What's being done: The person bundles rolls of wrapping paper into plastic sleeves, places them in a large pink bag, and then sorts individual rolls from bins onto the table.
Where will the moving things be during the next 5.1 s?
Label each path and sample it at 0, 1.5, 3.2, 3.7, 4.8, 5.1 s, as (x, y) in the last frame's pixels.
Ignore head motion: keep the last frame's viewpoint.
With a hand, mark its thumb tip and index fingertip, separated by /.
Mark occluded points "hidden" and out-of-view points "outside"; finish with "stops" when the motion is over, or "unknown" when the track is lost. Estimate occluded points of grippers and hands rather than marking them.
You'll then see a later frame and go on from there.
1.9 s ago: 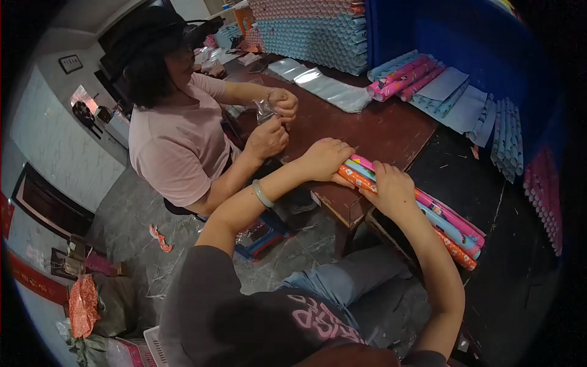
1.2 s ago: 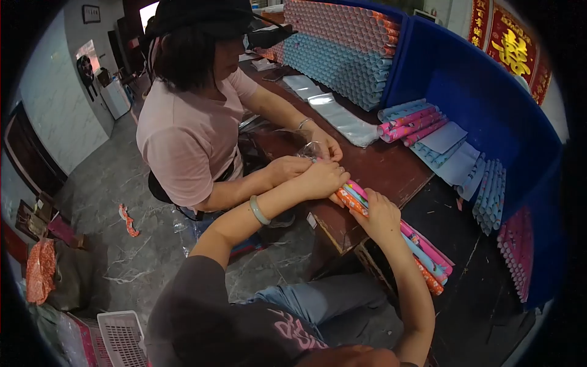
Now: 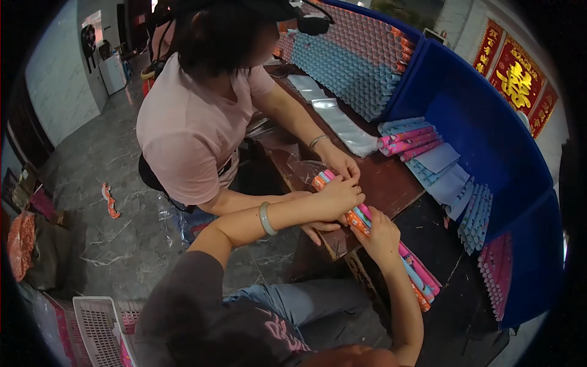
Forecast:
bundle of three wrapping paper rolls (pink, blue, orange): (383, 235) (406, 299) (406, 283) (408, 291) (412, 293) (415, 293)
clear plastic sleeve: (293, 161) (357, 215) (407, 275) (415, 297) (420, 306) (419, 304)
left hand: (343, 216)/(357, 200) (387, 286)/(410, 269) (404, 307)/(424, 287) (405, 319)/(429, 305) (405, 326)/(435, 302) (411, 299)/(438, 275)
right hand: (357, 229)/(372, 208) (452, 359)/(450, 344) (438, 361)/(444, 345) (431, 353)/(444, 349) outside/(443, 366) outside/(437, 366)

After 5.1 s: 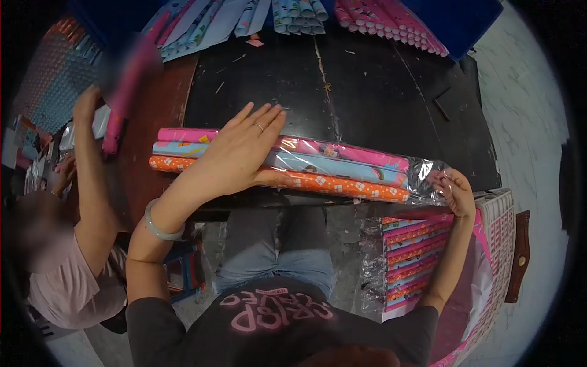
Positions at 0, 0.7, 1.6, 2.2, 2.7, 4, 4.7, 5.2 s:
bundle of three wrapping paper rolls (pink, blue, orange): (280, 166) (259, 160) (262, 157) (257, 159) (254, 159) (251, 158) (274, 166) (286, 168)
clear plastic sleeve: (303, 169) (286, 162) (290, 160) (285, 162) (285, 160) (277, 159) (298, 169) (304, 171)
left hand: (286, 176)/(282, 111) (286, 190)/(273, 131) (282, 191)/(275, 134) (282, 191)/(274, 134) (281, 190)/(270, 133) (285, 194)/(273, 133) (282, 191)/(276, 134) (284, 193)/(280, 135)
right hand: (446, 179)/(439, 175) (417, 170)/(420, 175) (411, 176)/(413, 180) (413, 176)/(416, 187) (413, 165)/(412, 169) (404, 192)/(409, 199) (453, 184)/(433, 193) (394, 211)/(403, 200)

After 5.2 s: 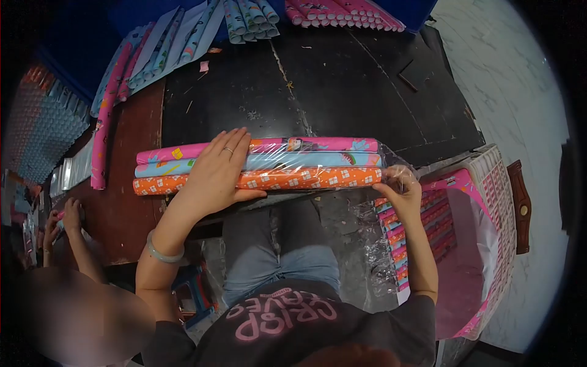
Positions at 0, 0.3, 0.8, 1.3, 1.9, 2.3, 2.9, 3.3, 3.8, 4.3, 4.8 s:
bundle of three wrapping paper rolls (pink, blue, orange): (259, 166) (258, 165) (255, 166) (257, 166) (257, 166) (264, 190) (280, 202) (290, 226) (359, 260) (414, 295) (432, 280)
clear plastic sleeve: (277, 166) (276, 165) (272, 164) (274, 165) (275, 166) (288, 195) (293, 206) (297, 231) (352, 267) (403, 300) (421, 285)
left hand: (262, 190)/(247, 137) (262, 189)/(247, 135) (262, 189)/(245, 135) (261, 192)/(244, 137) (259, 196)/(246, 141) (263, 216)/(260, 155) (260, 229)/(277, 168) (280, 279)/(297, 251) (369, 296)/(373, 282) (392, 316)/(396, 310) (365, 307)/(367, 301)
right hand: (376, 188)/(382, 175) (377, 183)/(379, 177) (382, 173)/(381, 156) (383, 149)/(388, 136) (388, 156)/(393, 144) (453, 215)/(453, 208) (380, 262)/(374, 265) (371, 297)/(361, 298) (347, 334)/(344, 334) (365, 323)/(360, 320) (392, 300)/(386, 297)

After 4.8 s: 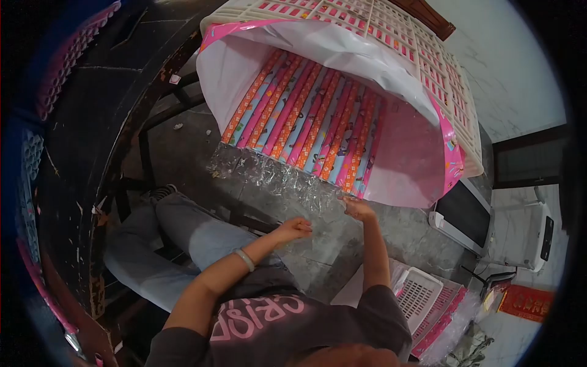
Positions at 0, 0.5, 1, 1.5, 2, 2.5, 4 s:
left hand: (309, 234)/(310, 225) (252, 220)/(259, 214) (211, 234)/(217, 227) (202, 240)/(209, 233) (158, 288)/(161, 271) (78, 357)/(70, 344) (58, 319)/(62, 318)
right hand: (344, 197)/(338, 199) (347, 212)/(341, 211) (376, 175)/(377, 174) (355, 149)/(372, 143) (158, 247)/(153, 236) (181, 276)/(169, 267) (57, 307)/(61, 310)

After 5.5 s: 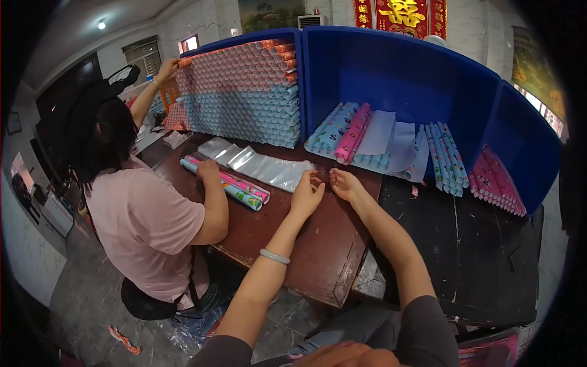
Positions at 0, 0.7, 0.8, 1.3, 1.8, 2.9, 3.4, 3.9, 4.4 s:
left hand: (322, 185)/(314, 173) (326, 187)/(319, 176) (327, 188)/(320, 176) (340, 198)/(336, 185) (345, 203)/(342, 188) (348, 206)/(346, 191) (348, 205)/(345, 189) stops
right hand: (335, 168)/(332, 169) (347, 226)/(342, 225) (349, 226)/(342, 225) (345, 235)/(338, 235) (345, 244)/(339, 243) stops

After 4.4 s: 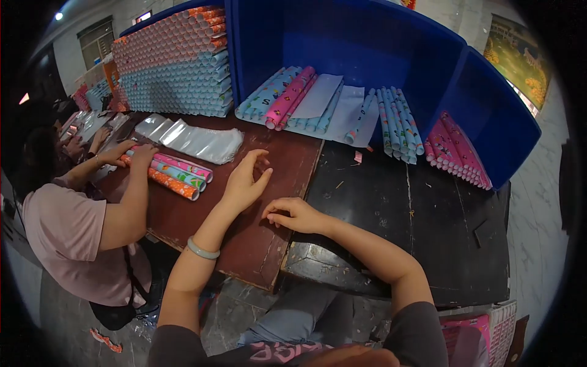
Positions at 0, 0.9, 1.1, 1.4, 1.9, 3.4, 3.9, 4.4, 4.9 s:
bundle of wrapping paper rolls (pink, blue-green, orange): (167, 170) (158, 168) (159, 165) (164, 164) (205, 177) (354, 230) (345, 231) (330, 231) (307, 224)
left hand: (269, 171)/(265, 153) (209, 140)/(201, 123) (211, 141)/(202, 124) (218, 146)/(209, 127) (256, 161)/(255, 147) (325, 239)/(323, 205) (294, 233)/(288, 201) (270, 231)/(270, 210) (242, 221)/(245, 203)
right hand: (271, 219)/(266, 217) (176, 198)/(188, 153) (186, 193)/(192, 156) (194, 193)/(194, 164) (252, 218)/(254, 194) (322, 232)/(330, 199) (302, 235)/(309, 200) (287, 235)/(291, 204) (257, 230)/(260, 198)

